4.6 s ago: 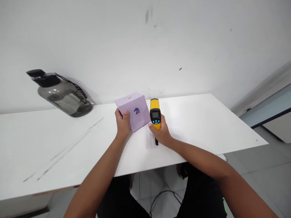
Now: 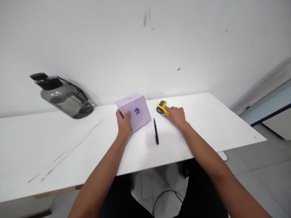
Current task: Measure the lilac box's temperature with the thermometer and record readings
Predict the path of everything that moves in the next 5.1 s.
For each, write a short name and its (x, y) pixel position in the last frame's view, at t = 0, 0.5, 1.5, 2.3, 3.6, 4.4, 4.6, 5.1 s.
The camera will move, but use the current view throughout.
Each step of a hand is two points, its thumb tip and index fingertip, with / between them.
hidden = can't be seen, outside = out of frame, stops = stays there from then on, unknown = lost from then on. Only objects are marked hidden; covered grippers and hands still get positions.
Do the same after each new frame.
black pen: (156, 131) (157, 132) (171, 128) (167, 129) (164, 129) (167, 134) (154, 134) (142, 128)
right hand: (163, 114)/(165, 108) (159, 120)/(155, 123) (155, 130)/(163, 135) (155, 130)/(162, 135) (155, 129)/(164, 135) (159, 122)/(160, 125) (162, 124)/(160, 119) (166, 116)/(166, 110)

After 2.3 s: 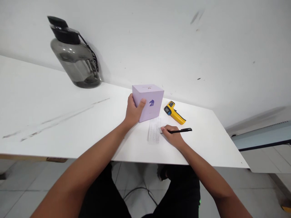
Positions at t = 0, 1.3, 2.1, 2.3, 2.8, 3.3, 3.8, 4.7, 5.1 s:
yellow infrared thermometer: (173, 113) (173, 113) (173, 113) (173, 113) (172, 111) (171, 110) (188, 103) (170, 107) (169, 107)
black pen: (177, 131) (185, 129) (194, 136) (171, 132) (163, 121) stops
right hand: (160, 128)/(165, 135) (161, 127)/(167, 135) (168, 122)/(166, 124) (167, 124)/(166, 119) (172, 118)/(173, 113) (169, 115)/(174, 113) (180, 106)/(179, 110) (161, 115)/(166, 113) (162, 115)/(166, 111)

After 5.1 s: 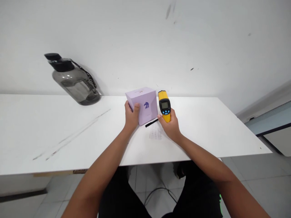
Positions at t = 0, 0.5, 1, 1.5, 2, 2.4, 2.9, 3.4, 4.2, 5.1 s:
yellow infrared thermometer: (165, 105) (166, 105) (153, 115) (154, 113) (153, 115) (152, 116) (169, 105) (175, 103) stops
right hand: (158, 115)/(163, 109) (159, 114)/(162, 112) (150, 126)/(151, 119) (149, 126)/(153, 122) (149, 126)/(152, 123) (148, 128)/(152, 123) (158, 116)/(166, 105) (162, 113)/(167, 105) stops

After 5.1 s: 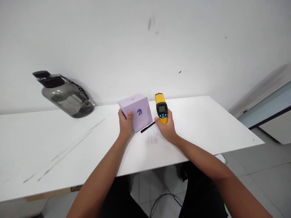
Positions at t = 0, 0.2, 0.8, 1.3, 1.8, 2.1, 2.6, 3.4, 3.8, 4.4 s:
lilac box: (136, 112) (136, 112) (137, 112) (136, 112) (137, 112) (136, 112) (138, 112) (142, 112) stops
black pen: (149, 127) (149, 127) (149, 127) (149, 127) (149, 127) (149, 127) (149, 127) (174, 129) (172, 128) (170, 128)
left hand: (130, 111)/(126, 108) (130, 111)/(126, 108) (130, 111)/(126, 108) (130, 111)/(126, 108) (130, 111)/(126, 109) (130, 111)/(126, 108) (133, 113)/(128, 107) (143, 116)/(130, 107) (143, 117)/(130, 109) (147, 118)/(129, 110)
right hand: (155, 118)/(161, 109) (155, 118)/(161, 109) (155, 118)/(160, 109) (155, 118)/(160, 109) (161, 111)/(167, 102) (164, 113)/(165, 107) (161, 118)/(158, 112) (163, 126)/(161, 130) (156, 128)/(159, 132) (157, 129)/(162, 135)

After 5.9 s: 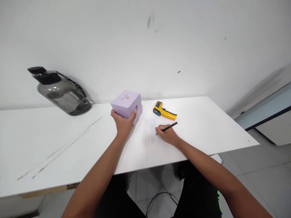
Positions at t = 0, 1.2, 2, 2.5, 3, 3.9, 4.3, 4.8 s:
lilac box: (127, 107) (128, 107) (128, 107) (128, 107) (128, 107) (131, 111) stops
yellow infrared thermometer: (163, 111) (163, 111) (163, 111) (162, 110) (163, 100) (143, 119) (144, 118) (152, 111)
black pen: (167, 128) (172, 121) (149, 127) stops
left hand: (136, 112)/(117, 108) (135, 112)/(116, 106) (135, 112)/(116, 106) (135, 112)/(116, 106) (134, 111)/(117, 107) (126, 108)/(121, 107) stops
right hand: (155, 128)/(162, 134) (162, 116)/(159, 126) (153, 121)/(147, 116) (160, 113)/(165, 109) (157, 109)/(162, 105) (141, 131)/(143, 124) (141, 130)/(145, 125) (147, 121)/(152, 109)

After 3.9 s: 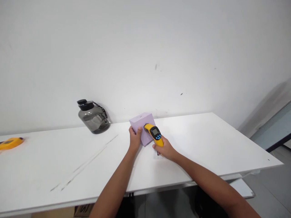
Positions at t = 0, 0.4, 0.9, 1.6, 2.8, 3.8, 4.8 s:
yellow infrared thermometer: (155, 134) (156, 133) (161, 128) (169, 124) (166, 125) (166, 125) (168, 127)
left hand: (140, 126)/(135, 125) (140, 127)/(135, 125) (141, 127)/(135, 125) (141, 127)/(136, 126) (142, 127)/(136, 125) (142, 127)/(136, 126) (145, 129)/(136, 126)
right hand: (152, 147)/(154, 140) (152, 146)/(155, 141) (157, 137)/(161, 126) (162, 132)/(165, 126) (161, 133)/(164, 126) (160, 132)/(166, 123) (168, 131)/(169, 126)

